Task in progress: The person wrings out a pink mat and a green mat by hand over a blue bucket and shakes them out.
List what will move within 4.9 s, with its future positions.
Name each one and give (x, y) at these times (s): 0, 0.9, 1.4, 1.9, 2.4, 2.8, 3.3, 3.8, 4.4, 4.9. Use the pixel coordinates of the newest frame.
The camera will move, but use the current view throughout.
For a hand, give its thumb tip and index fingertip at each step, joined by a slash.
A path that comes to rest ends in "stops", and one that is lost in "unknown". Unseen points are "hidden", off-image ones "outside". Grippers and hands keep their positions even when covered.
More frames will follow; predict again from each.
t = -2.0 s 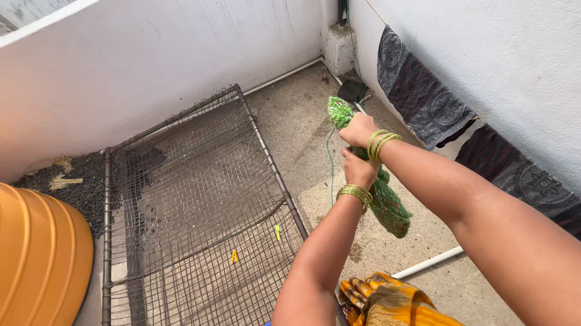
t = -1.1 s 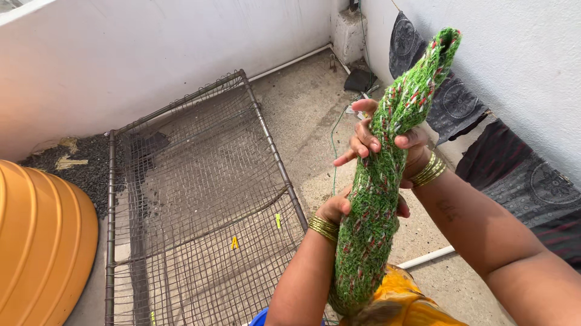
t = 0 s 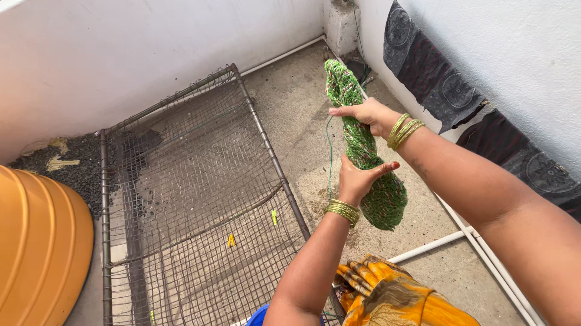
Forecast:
green woven mat: (361, 148) (364, 176) (355, 150) (354, 154) (344, 125) (344, 157) (356, 157) (364, 168) (330, 122) (340, 139)
left hand: (393, 170)/(358, 156) (385, 175)/(378, 168) (375, 160)/(343, 154) (354, 158)/(374, 140) (378, 164)/(373, 155) (358, 151)/(354, 152) (369, 173)/(355, 165) (366, 183)/(374, 163) (360, 160)/(334, 151) (360, 163)/(336, 155)
right hand: (338, 111)/(342, 111) (337, 160)/(336, 124) (337, 127)/(355, 102) (382, 88)/(322, 99) (330, 142)/(324, 115) (328, 154)/(331, 131) (353, 110)/(352, 109) (362, 139)/(320, 118) (321, 148)/(330, 127) (328, 114)/(327, 116)

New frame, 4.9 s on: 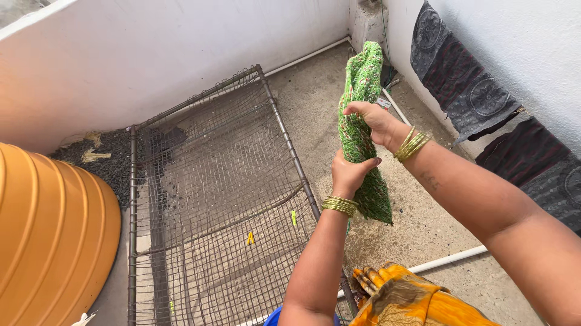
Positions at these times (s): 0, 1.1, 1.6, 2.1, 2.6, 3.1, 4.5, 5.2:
green woven mat: (359, 136) (359, 135) (375, 155) (376, 142) (344, 120) (349, 142) (280, 175) (301, 126)
left hand: (379, 161)/(353, 152) (389, 159)/(380, 152) (391, 170)/(368, 162) (374, 148)/(398, 139) (377, 181)/(374, 176) (356, 159)/(342, 161) (302, 157)/(305, 156) (326, 137)/(307, 127)
right hand: (347, 110)/(346, 112) (341, 148)/(349, 135) (351, 122)/(354, 126) (415, 110)/(339, 96) (332, 170)/(326, 154) (327, 169)/(337, 167) (309, 142)/(311, 122) (314, 128)/(305, 144)

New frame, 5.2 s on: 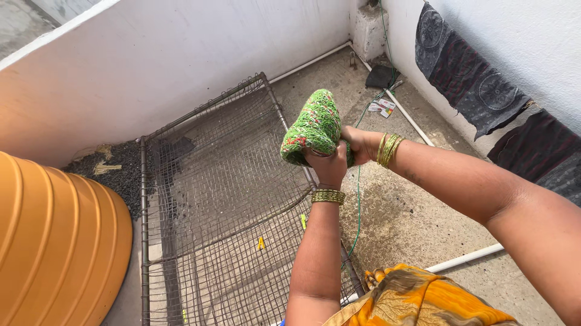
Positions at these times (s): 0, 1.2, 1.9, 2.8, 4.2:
green woven mat: (315, 131) (292, 131) (342, 127) (346, 141) (320, 169)
left hand: (341, 141)/(322, 132) (320, 134)/(300, 125) (350, 146)/(340, 118) (353, 164)/(351, 140) (272, 148)/(264, 144)
right hand: (328, 133)/(319, 149) (317, 157)/(320, 145) (334, 182)/(341, 177) (379, 115)/(338, 133) (375, 168)/(374, 158)

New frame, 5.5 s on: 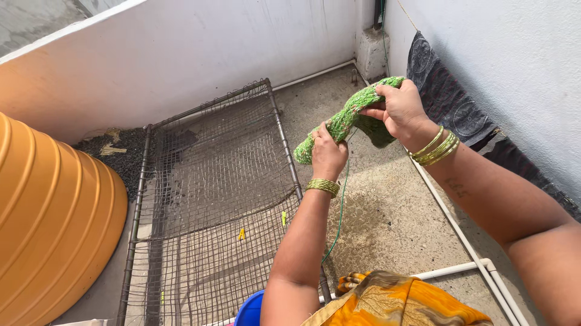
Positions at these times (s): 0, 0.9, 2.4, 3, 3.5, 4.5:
green woven mat: (352, 113) (322, 158) (336, 154) (383, 127) (365, 134) (352, 148)
left hand: (341, 141)/(322, 119) (306, 85)/(309, 87) (283, 120)/(291, 119) (356, 165)/(354, 166) (317, 127)/(315, 122) (305, 142)/(297, 143)
right hand: (376, 85)/(381, 83) (378, 162)/(408, 140) (393, 120)/(379, 115) (443, 104)/(418, 81) (434, 123)/(426, 97) (407, 105)/(412, 99)

